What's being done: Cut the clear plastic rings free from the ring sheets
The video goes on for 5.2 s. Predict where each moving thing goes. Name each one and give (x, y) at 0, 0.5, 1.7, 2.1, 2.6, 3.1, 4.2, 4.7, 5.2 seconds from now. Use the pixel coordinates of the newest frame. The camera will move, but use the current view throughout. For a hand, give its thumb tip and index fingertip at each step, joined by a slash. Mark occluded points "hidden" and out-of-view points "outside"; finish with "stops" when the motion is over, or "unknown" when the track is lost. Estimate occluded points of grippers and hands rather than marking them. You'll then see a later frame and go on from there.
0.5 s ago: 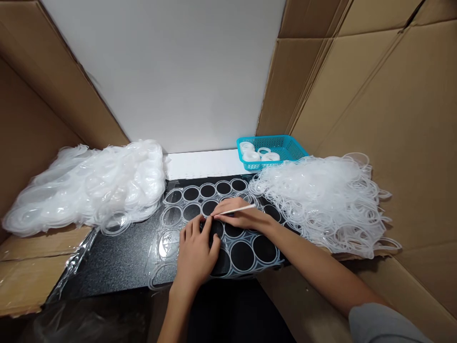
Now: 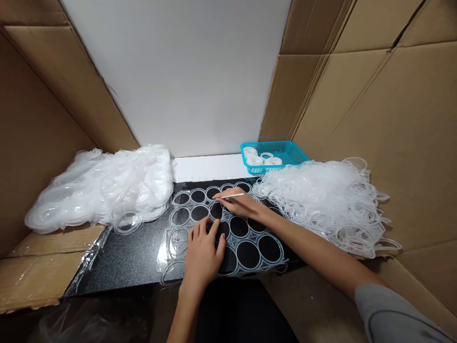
white-handled craft knife: (230, 196) (221, 177) (216, 198) (215, 205) (213, 231) (203, 200) (216, 198) (216, 201) (211, 212)
left hand: (220, 234)/(221, 221) (220, 236)/(220, 222) (207, 244)/(205, 230) (208, 243)/(206, 228) (208, 241)/(205, 227) (207, 244)/(205, 231) (209, 244)/(207, 233) stops
right hand: (215, 199)/(210, 202) (208, 172)/(208, 179) (199, 216)/(198, 219) (199, 220)/(197, 223) (199, 223)/(196, 225) (193, 212)/(191, 217) (199, 215)/(196, 220) (200, 219)/(198, 223) (198, 207)/(193, 207)

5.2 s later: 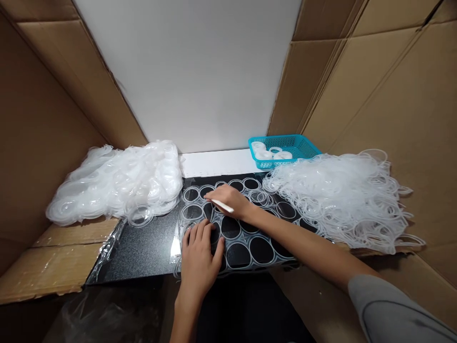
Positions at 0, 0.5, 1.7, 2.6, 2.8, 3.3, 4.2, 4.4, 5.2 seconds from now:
white-handled craft knife: (221, 205) (208, 163) (206, 202) (201, 185) (200, 181) (201, 187) (196, 209) (199, 189) (202, 203)
left hand: (220, 236)/(217, 229) (214, 237)/(214, 227) (201, 244)/(200, 229) (202, 241)/(198, 228) (198, 227)/(196, 217) (202, 227)/(198, 214) (202, 221)/(195, 213) (198, 223)/(195, 216) (199, 222)/(194, 211)
right hand: (209, 200)/(203, 200) (200, 172)/(199, 177) (192, 221)/(191, 225) unknown

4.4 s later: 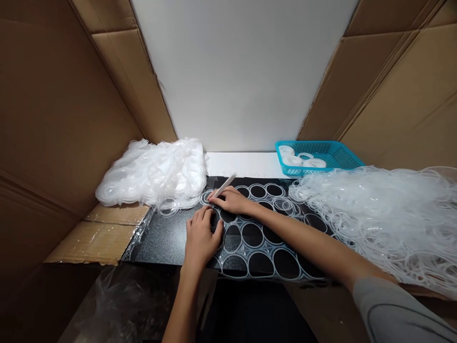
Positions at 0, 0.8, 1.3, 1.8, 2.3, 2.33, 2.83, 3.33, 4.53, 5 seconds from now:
white-handled craft knife: (223, 187) (225, 201) (218, 196) (213, 165) (245, 153) (247, 156) (301, 221) (321, 271) (421, 196) (444, 196)
clear plastic ring: hidden hidden (210, 204) (209, 192) (217, 181) (219, 188) (246, 258) (253, 337) hidden hidden
left hand: (220, 220)/(218, 213) (221, 219)/(216, 208) (221, 221)/(217, 213) (221, 221)/(217, 214) (211, 213)/(208, 204) (210, 214)/(206, 204) (226, 253)/(230, 250) (219, 315)/(223, 321) outside unknown
right hand: (210, 200)/(208, 204) (211, 203)/(207, 206) (210, 196)/(207, 201) (207, 164)/(208, 171) (218, 167)/(215, 174) (220, 171)/(217, 177) (263, 245)/(247, 246) (290, 319)/(254, 307) (357, 196)/(347, 199) (381, 193)/(366, 194)

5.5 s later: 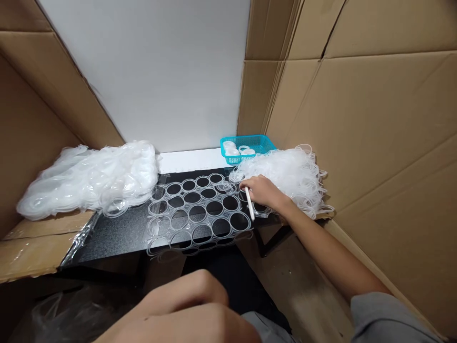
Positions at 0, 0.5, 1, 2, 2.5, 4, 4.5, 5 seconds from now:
white-handled craft knife: (249, 203) (243, 201) (246, 182) (244, 200) (247, 180) hidden (244, 181) (248, 187)
right hand: (246, 189)/(239, 190) (243, 189)/(240, 190) (240, 178)/(238, 176) (245, 192)/(241, 192) (235, 178)/(236, 174) unknown

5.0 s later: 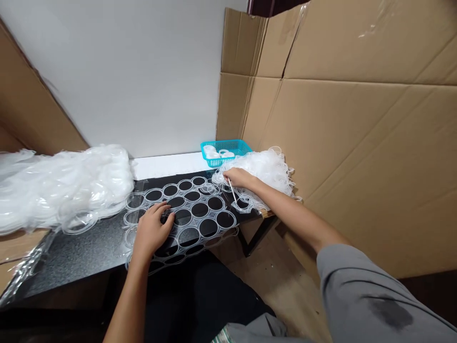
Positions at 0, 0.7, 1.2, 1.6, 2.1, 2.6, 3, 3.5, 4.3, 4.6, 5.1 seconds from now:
white-handled craft knife: (231, 189) (220, 212) (238, 229) (241, 236) (250, 245) (227, 268) (222, 274) (227, 278) (240, 212) (230, 252) (240, 209)
clear plastic ring: hidden (193, 210) (185, 236) (190, 236) (196, 242) (186, 252) (187, 254) (191, 251) (188, 245) (185, 244) (193, 208)
left hand: (173, 212)/(173, 208) (192, 211)/(196, 217) (174, 236)/(176, 239) (178, 242)/(176, 237) (185, 245)/(183, 243) (186, 249)/(185, 248) (187, 251)/(182, 247) (198, 250)/(194, 244) (178, 239)/(174, 234) (175, 243)/(169, 238) (171, 288)/(168, 281)
right hand: (231, 181)/(227, 183) (192, 206)/(204, 196) (195, 223)/(211, 212) (202, 230)/(218, 217) (205, 232)/(221, 222) (196, 253)/(194, 242) (193, 258)/(192, 249) (201, 247)/(202, 249) (215, 203)/(212, 196) (184, 251)/(189, 244) (190, 213)/(196, 210)

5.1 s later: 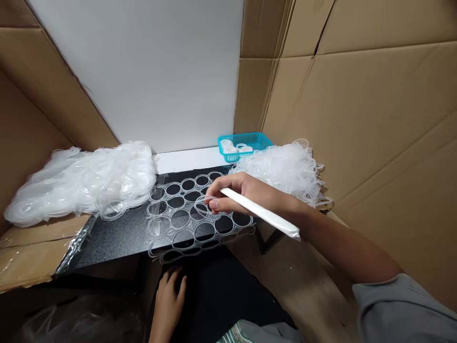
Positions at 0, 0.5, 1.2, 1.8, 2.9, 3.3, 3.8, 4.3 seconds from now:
white-handled craft knife: (257, 211) (256, 214) (261, 218) (263, 258) (262, 265) (271, 288) (260, 285) (272, 224)
clear plastic ring: (206, 206) (208, 216) (211, 219) (213, 247) (217, 259) (217, 263) (217, 256) (225, 263)
left hand: (187, 275)/(185, 268) (195, 246)/(194, 251) (190, 229)/(197, 217) (163, 246)/(208, 223) (212, 260)/(212, 233) (213, 268)/(210, 239) (214, 252)/(210, 235) (218, 255)/(219, 235)
right hand: (202, 211)/(209, 208) (206, 211)/(210, 210) (208, 221)/(209, 217) (214, 235)/(209, 222) (221, 242)/(226, 232) (237, 275)/(233, 266) (231, 250)/(233, 249) (242, 198)/(246, 194)

